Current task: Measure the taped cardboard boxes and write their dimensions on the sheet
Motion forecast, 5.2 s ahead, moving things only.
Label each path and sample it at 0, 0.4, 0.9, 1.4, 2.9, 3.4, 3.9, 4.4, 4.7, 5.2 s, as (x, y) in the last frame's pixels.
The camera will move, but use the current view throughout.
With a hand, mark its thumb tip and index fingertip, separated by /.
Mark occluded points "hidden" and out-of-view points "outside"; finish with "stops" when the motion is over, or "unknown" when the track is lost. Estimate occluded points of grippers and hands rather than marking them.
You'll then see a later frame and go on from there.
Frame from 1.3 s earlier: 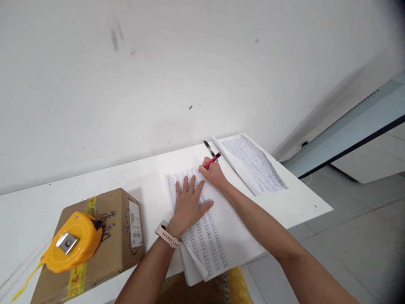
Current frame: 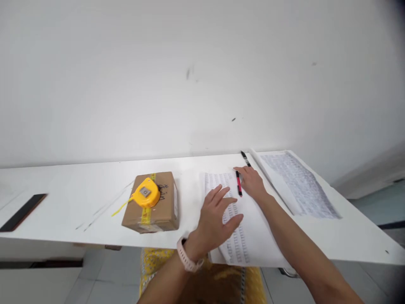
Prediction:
yellow tape measure: (146, 193) (148, 194) (133, 249) (136, 253) outside (61, 242) (104, 215) (106, 218) (94, 237) (181, 302)
left hand: (233, 211)/(231, 197) (153, 203)/(138, 181) (125, 277)/(123, 224) (134, 280)/(120, 226) outside/(142, 284) (37, 246)/(87, 228) (92, 215)/(121, 212) (96, 216)/(121, 216) (76, 255)/(118, 224) outside/(206, 274)
right hand: (245, 177)/(234, 169) (233, 170)/(222, 165) (124, 221)/(135, 224) (114, 247)/(132, 231) (146, 177)/(157, 179) (164, 191)/(176, 198) (161, 208)/(170, 213) (166, 212)/(178, 226) (167, 220)/(181, 233) (240, 243)/(250, 261)

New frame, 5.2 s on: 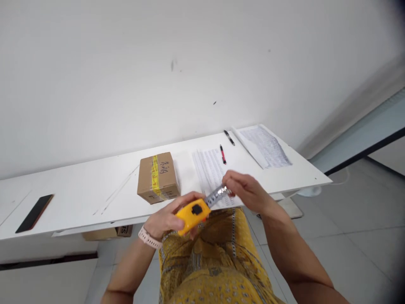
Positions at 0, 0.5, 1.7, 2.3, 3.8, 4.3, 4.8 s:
yellow tape measure: (192, 215) (209, 156) (205, 157) stops
red pen: (223, 155) (222, 153) (232, 142) stops
left hand: (185, 223)/(205, 200) (211, 149)/(213, 151) (204, 151)/(208, 152) stops
right hand: (223, 178)/(231, 189) (218, 149)/(220, 145) (220, 146)/(226, 147) stops

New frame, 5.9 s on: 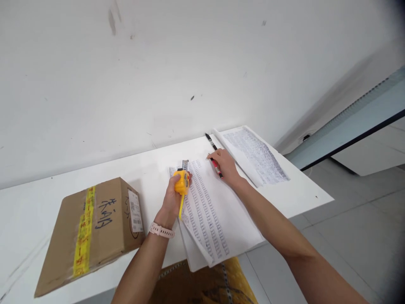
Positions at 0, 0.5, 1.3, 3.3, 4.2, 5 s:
yellow tape measure: (182, 182) (180, 182) outside hidden (9, 280) outside
red pen: (216, 165) (205, 173) stops
left hand: (180, 174)/(187, 174) (180, 176)/(187, 173) outside/(184, 301) unknown
right hand: (212, 161)/(206, 160) (215, 158)/(206, 153) (156, 254)/(157, 247) (113, 289)/(139, 268) (105, 272)/(127, 269) (111, 259)/(125, 266)

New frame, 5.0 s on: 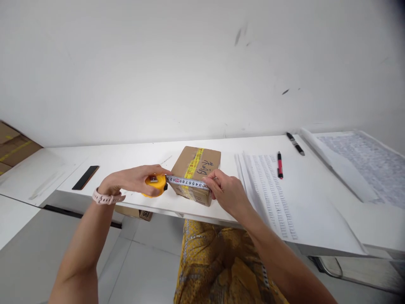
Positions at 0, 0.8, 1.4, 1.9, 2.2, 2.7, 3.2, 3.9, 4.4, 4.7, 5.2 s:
yellow tape measure: (155, 184) (165, 229) (187, 192) (191, 174) (193, 171) (192, 185) (180, 201) (241, 251) (285, 161) (268, 169) (259, 171)
red pen: (280, 165) (280, 165) (280, 165) (280, 165) (280, 165) (280, 165) (280, 165) (280, 165) (280, 165) (281, 161) (308, 142)
small cardboard box with yellow tape: (196, 174) (195, 169) (197, 159) (198, 152) (198, 150) (198, 151) (197, 156) (195, 159) stops
left hand: (158, 191)/(172, 178) (159, 220)/(170, 213) (180, 178)/(193, 178) (187, 162)/(196, 166) (189, 159)/(197, 163) (188, 176)/(196, 175) (174, 193)/(184, 186) (245, 253)/(240, 221) (295, 173)/(286, 141) (272, 176)/(276, 154) (263, 178)/(265, 156)
right hand: (205, 177)/(210, 186) (198, 194)/(193, 178) (206, 150)/(200, 131) (208, 135)/(198, 126) (208, 133)/(198, 128) (209, 132)/(199, 129) (206, 146)/(200, 138) (296, 203)/(287, 202) (304, 150)/(305, 149) (281, 151)/(276, 147) (293, 137)/(289, 146)

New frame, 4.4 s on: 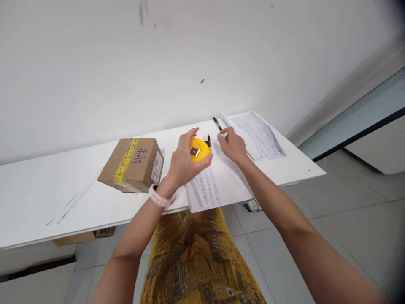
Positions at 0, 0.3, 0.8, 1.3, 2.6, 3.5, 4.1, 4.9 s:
yellow tape measure: (199, 151) (199, 158) (194, 160) stops
red pen: (208, 142) (210, 148) (220, 130) (218, 131) (218, 135) stops
left hand: (207, 160)/(198, 134) (203, 163)/(202, 144) (198, 166)/(196, 147) stops
right hand: (218, 137)/(220, 136) (207, 140)/(205, 137) (210, 127)/(210, 135) (204, 137)/(207, 137) (207, 140)/(211, 141) stops

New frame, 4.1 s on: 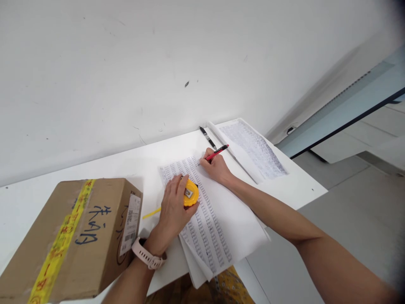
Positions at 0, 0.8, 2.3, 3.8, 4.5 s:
yellow tape measure: (189, 193) (190, 193) outside hidden outside
red pen: (214, 155) (214, 154) (208, 195) stops
left hand: (193, 199)/(189, 176) (193, 199)/(189, 176) outside unknown
right hand: (201, 161)/(207, 162) (201, 160)/(208, 162) outside/(148, 288) (65, 223)/(103, 209) outside/(107, 278)

